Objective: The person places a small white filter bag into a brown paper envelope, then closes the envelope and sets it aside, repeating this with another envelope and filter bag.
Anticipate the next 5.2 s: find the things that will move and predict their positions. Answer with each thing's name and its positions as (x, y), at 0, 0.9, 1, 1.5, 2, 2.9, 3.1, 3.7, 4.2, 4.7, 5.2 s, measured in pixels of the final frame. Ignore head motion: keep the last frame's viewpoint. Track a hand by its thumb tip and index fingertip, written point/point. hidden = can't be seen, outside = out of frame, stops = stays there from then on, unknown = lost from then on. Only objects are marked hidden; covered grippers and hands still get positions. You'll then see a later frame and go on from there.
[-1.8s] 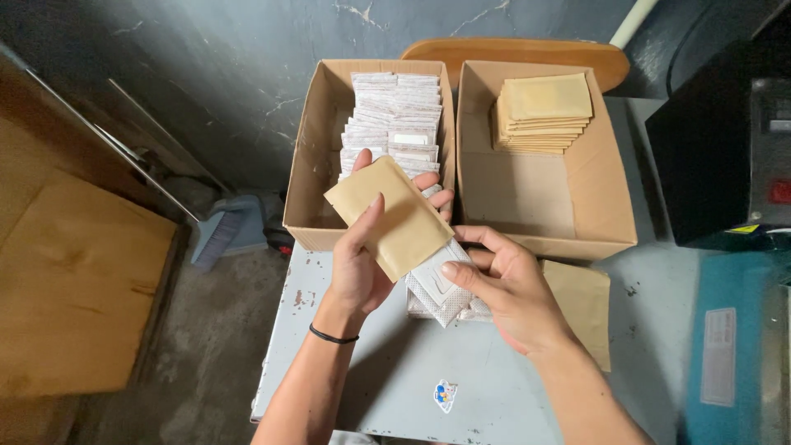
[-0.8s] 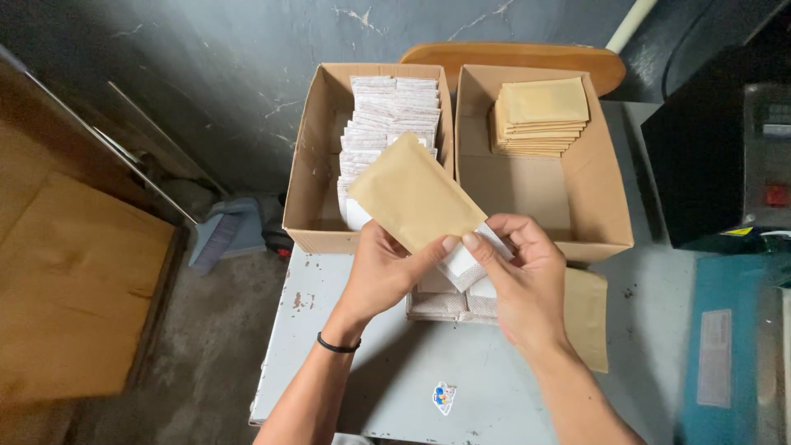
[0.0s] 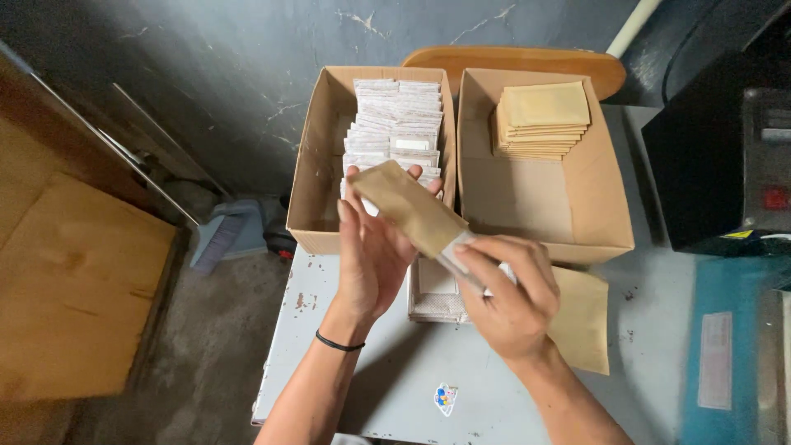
brown paper envelope: (409, 209) (386, 220) (386, 221) (379, 218) (381, 219) (388, 218) (397, 226) (463, 206) (465, 207) (474, 201) (473, 202)
white filter bag: (460, 252) (408, 268) (404, 270) (394, 269) (389, 266) hidden hidden hidden hidden hidden hidden
left hand: (341, 200)/(357, 162) (341, 192)/(360, 165) (345, 191)/(363, 164) (340, 189)/(360, 164) (348, 188)/(370, 165) (374, 194)/(382, 161) (398, 203)/(427, 178) (462, 246)/(454, 252) (460, 241)/(451, 253) (456, 238)/(447, 258) (458, 241)/(449, 262)
right hand: (457, 252)/(454, 249) (430, 263)/(416, 267) (424, 257)/(410, 259) (413, 263)/(400, 255) (412, 255)/(404, 251) (437, 256)/(412, 260) (450, 240)/(462, 227) (477, 237)/(487, 264) stops

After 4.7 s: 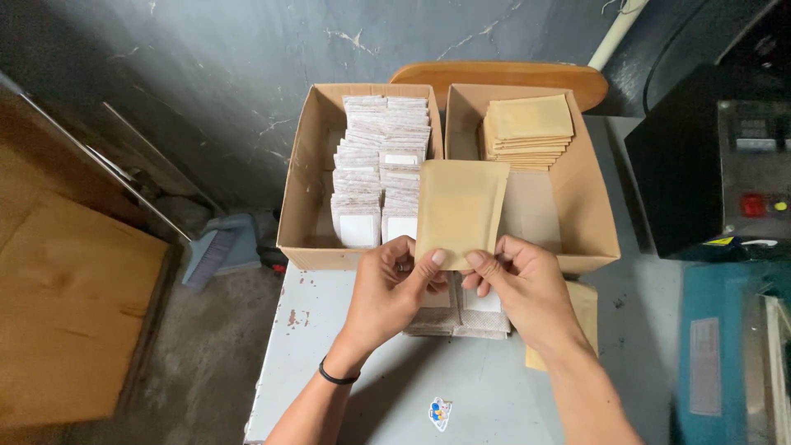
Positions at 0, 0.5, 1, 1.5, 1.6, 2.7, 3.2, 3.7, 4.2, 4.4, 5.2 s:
brown paper envelope: (461, 215) (459, 216) (471, 217) (453, 242) (460, 252) (487, 185) (527, 112) (539, 111) (539, 111) (539, 111) (533, 116)
left hand: (444, 252)/(436, 271) (445, 255)/(438, 275) (442, 253)/(442, 271) (449, 253)/(435, 256) (463, 257)/(447, 258) (488, 179)/(475, 180) (523, 107)/(502, 124) (526, 113)/(504, 95) (531, 145)/(552, 125) (519, 156)/(556, 122) (512, 293)/(517, 283)
right hand: (470, 251)/(473, 273) (469, 252)/(473, 273) (474, 249)/(473, 261) (501, 229)/(500, 245) (499, 229)/(502, 252) (551, 192)/(567, 180) (619, 146)/(631, 137) (579, 151)/(578, 144) (562, 165)/(562, 146) (560, 167)/(560, 149) (572, 251)/(553, 240)

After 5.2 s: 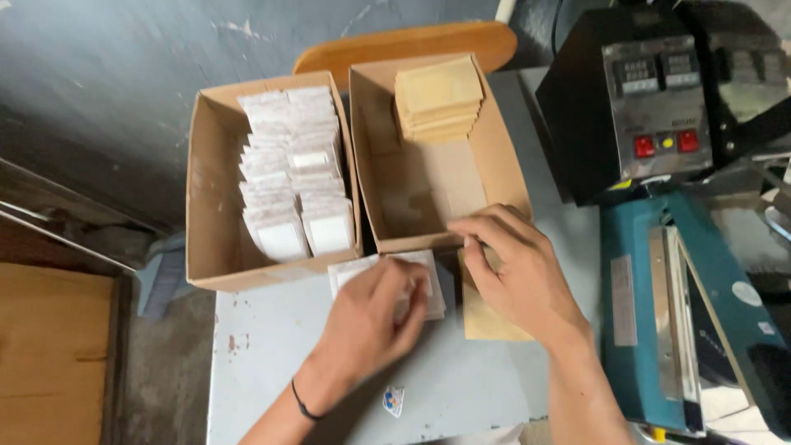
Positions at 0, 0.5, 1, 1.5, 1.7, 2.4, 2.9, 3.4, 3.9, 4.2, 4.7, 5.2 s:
brown paper envelope: (489, 307) (492, 296) (491, 296) (492, 293) (490, 282) (337, 247) (324, 234) (313, 245) (311, 248) (307, 247) (300, 255) (326, 255)
left hand: (420, 290)/(422, 280) (453, 369)/(461, 351) (449, 369)/(462, 351) (447, 367)/(459, 354) (439, 366)/(441, 355) (275, 254)/(285, 258) (319, 295)/(313, 271) (340, 289)/(329, 273) (338, 287)/(330, 277) (325, 289)/(329, 290) (330, 300)/(327, 295) (267, 264)/(271, 261)
right hand: (471, 237)/(451, 231) (490, 353)/(480, 299) (489, 349)/(487, 313) (499, 327)/(500, 332) (515, 312)/(515, 300) (373, 238)/(392, 237) (371, 241)/(363, 239) (341, 279)/(319, 266) (342, 279)/(322, 272) (338, 286)/(326, 268) (353, 276)/(341, 272) (381, 260)/(393, 252)

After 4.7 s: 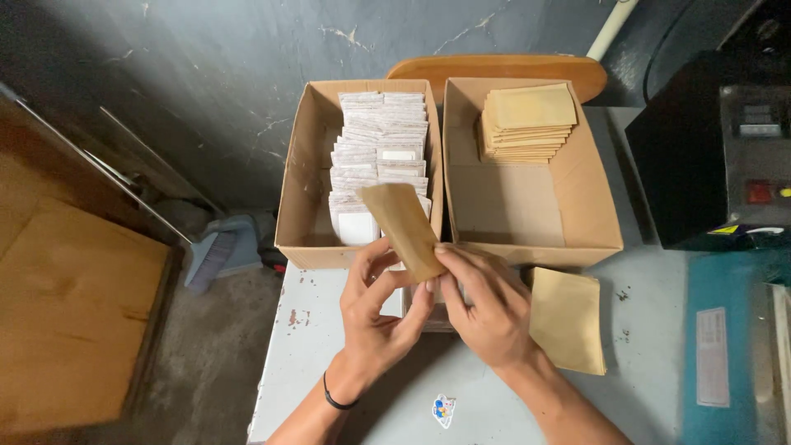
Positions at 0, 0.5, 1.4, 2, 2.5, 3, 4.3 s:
brown paper envelope: (404, 231) (417, 240) (427, 256) (436, 231) (400, 232) (390, 239) (352, 230)
white filter bag: (436, 309) (436, 309) (436, 309) (436, 309) (436, 309) (436, 309) (427, 288)
left hand: (425, 280)/(423, 274) (361, 239)/(364, 237) (362, 244)/(366, 251) (345, 241)/(347, 216) (343, 191)/(364, 168) (321, 200)/(361, 189) (323, 200)/(325, 176)
right hand: (450, 261)/(441, 253) (468, 255)/(481, 250) (470, 250)/(477, 269) (472, 252)/(479, 267) (422, 267)/(420, 266) (409, 282)/(410, 274) (412, 307)/(450, 265)

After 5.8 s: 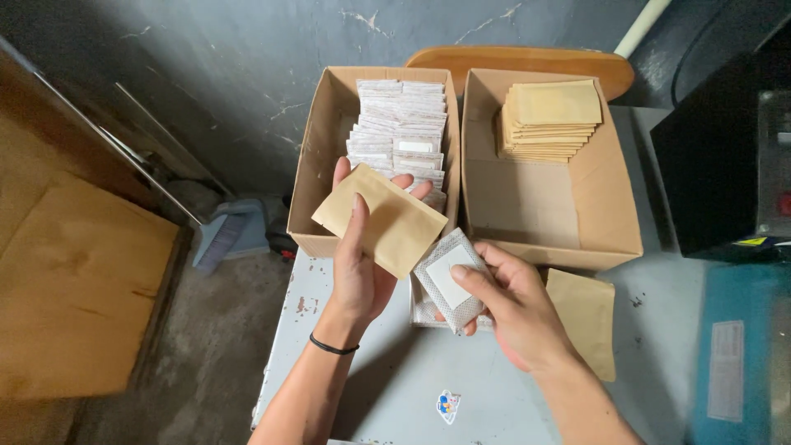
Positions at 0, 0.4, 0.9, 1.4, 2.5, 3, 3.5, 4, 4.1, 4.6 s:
brown paper envelope: (379, 220) (385, 223) (388, 224) (395, 228) (414, 233) (405, 233) (390, 226) stops
white filter bag: (454, 279) (452, 287) (450, 292) (452, 295) (449, 295) (442, 294) (428, 272) (409, 278) (406, 276) (398, 280)
left hand: (355, 199)/(347, 158) (363, 199)/(355, 160) (364, 200)/(359, 159) (367, 201)/(372, 159) (406, 226)/(403, 158) (402, 214)/(377, 179) (359, 198)/(365, 167) (356, 200)/(369, 181) (355, 197)/(368, 180) (364, 195)/(379, 180)
right hand: (456, 270)/(447, 267) (452, 273)/(442, 277) (448, 281)/(443, 286) (449, 281)/(442, 286) (451, 279)/(451, 256) (449, 274)/(434, 256) (453, 282)/(440, 279) (434, 274)/(421, 268) (429, 273)/(419, 266) (431, 271)/(415, 265)

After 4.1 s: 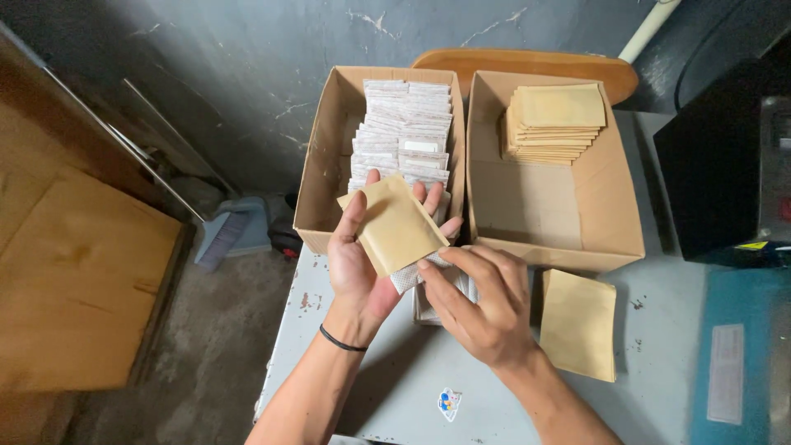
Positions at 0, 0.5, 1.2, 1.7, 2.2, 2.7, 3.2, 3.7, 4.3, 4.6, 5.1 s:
brown paper envelope: (393, 225) (394, 228) (401, 228) (452, 227) (468, 212) (468, 213) (458, 218) (452, 233) (475, 233) (470, 225) (499, 207)
left hand: (362, 194)/(375, 178) (371, 193)/(385, 178) (376, 195)/(389, 176) (448, 236)/(450, 233) (475, 255)/(463, 253) (476, 252)/(460, 251) (478, 257)/(469, 258) (470, 243)/(459, 233) (468, 236)/(458, 239) (461, 227)/(452, 232) (494, 214)/(483, 211)
right hand: (433, 270)/(424, 263) (436, 267)/(420, 262) (431, 263)/(430, 265) (470, 254)/(481, 280) (482, 250)/(488, 275) (481, 247)/(485, 275) (485, 251)/(492, 272) (496, 251)/(507, 260) (495, 242)/(499, 261) (506, 236)/(513, 262) (547, 217)/(546, 251)

